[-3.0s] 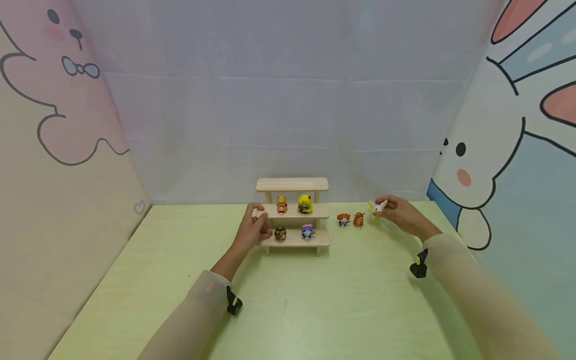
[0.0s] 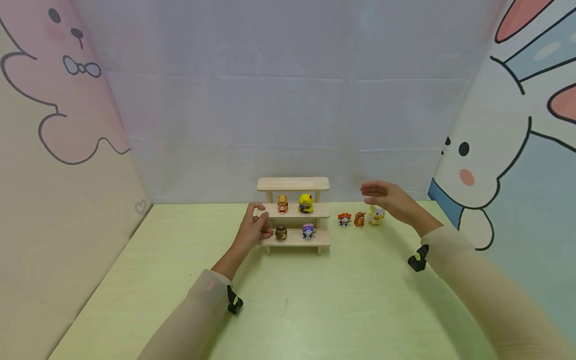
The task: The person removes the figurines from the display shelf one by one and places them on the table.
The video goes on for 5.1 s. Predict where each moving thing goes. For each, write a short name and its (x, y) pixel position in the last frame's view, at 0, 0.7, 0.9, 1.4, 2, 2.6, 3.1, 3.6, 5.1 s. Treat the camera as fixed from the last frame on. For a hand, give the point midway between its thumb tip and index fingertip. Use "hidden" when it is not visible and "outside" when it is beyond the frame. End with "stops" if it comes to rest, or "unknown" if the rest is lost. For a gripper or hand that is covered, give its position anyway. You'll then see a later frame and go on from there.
yellow and black figurine: (306, 203) (306, 203) (306, 203) (306, 203) (306, 203) (305, 203) (306, 202) (307, 203) (334, 207)
right hand: (362, 192) (340, 198) (333, 200) (319, 201) (309, 200) (303, 200) (304, 200) (304, 200) (332, 203)

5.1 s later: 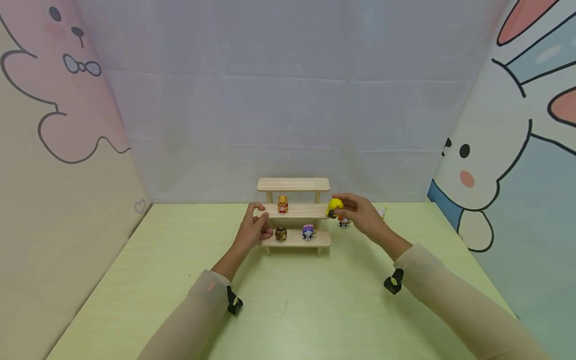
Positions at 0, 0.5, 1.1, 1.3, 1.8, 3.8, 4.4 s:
yellow and black figurine: (335, 208) (343, 212) (347, 221) (348, 225) (347, 231) (345, 238) (345, 238)
right hand: (332, 203) (340, 207) (345, 217) (344, 222) (344, 229) (303, 202) (284, 201)

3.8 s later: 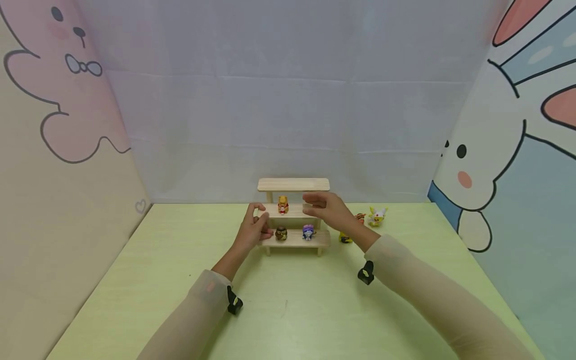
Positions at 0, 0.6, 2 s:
orange and red figurine with golden head: (283, 204) (283, 204) (303, 205)
right hand: (302, 203) (283, 201) (299, 200)

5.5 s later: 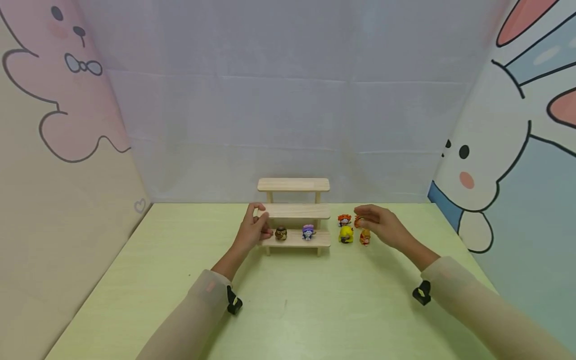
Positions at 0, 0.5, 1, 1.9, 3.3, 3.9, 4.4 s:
purple and white figurine: (309, 232) (309, 232) (309, 232) (309, 232) (331, 229) (356, 225) (377, 227)
right hand: (356, 216) (334, 223) (317, 230) (304, 231) (328, 228) (352, 223) (372, 225)

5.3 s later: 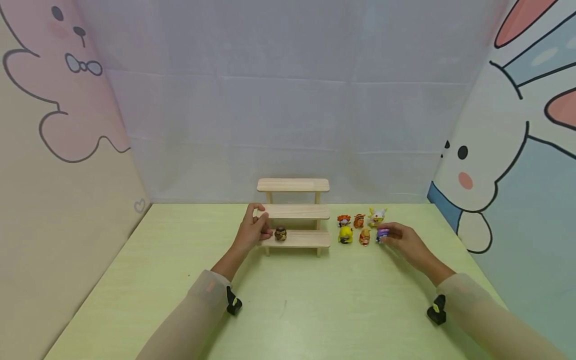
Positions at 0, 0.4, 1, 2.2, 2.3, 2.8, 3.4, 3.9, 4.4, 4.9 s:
right hand: (378, 232) (377, 233) (377, 232) (369, 221) (365, 221) (345, 227) (316, 234) (297, 233) (283, 230) (276, 230)

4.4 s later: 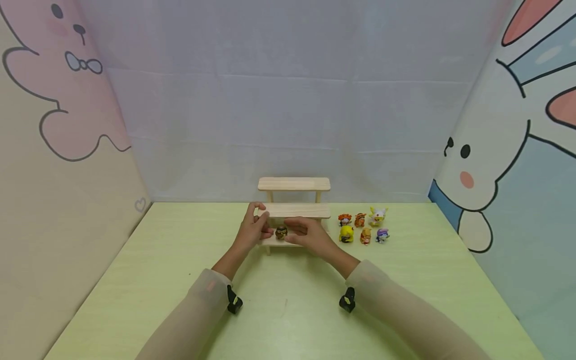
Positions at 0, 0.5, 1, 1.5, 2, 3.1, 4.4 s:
dark brown figurine: (282, 233) (282, 233) (283, 232) (293, 235) (312, 235) (348, 243) (347, 252)
right hand: (284, 229) (276, 229) (278, 229) (289, 231) (308, 233) (344, 243) (349, 244)

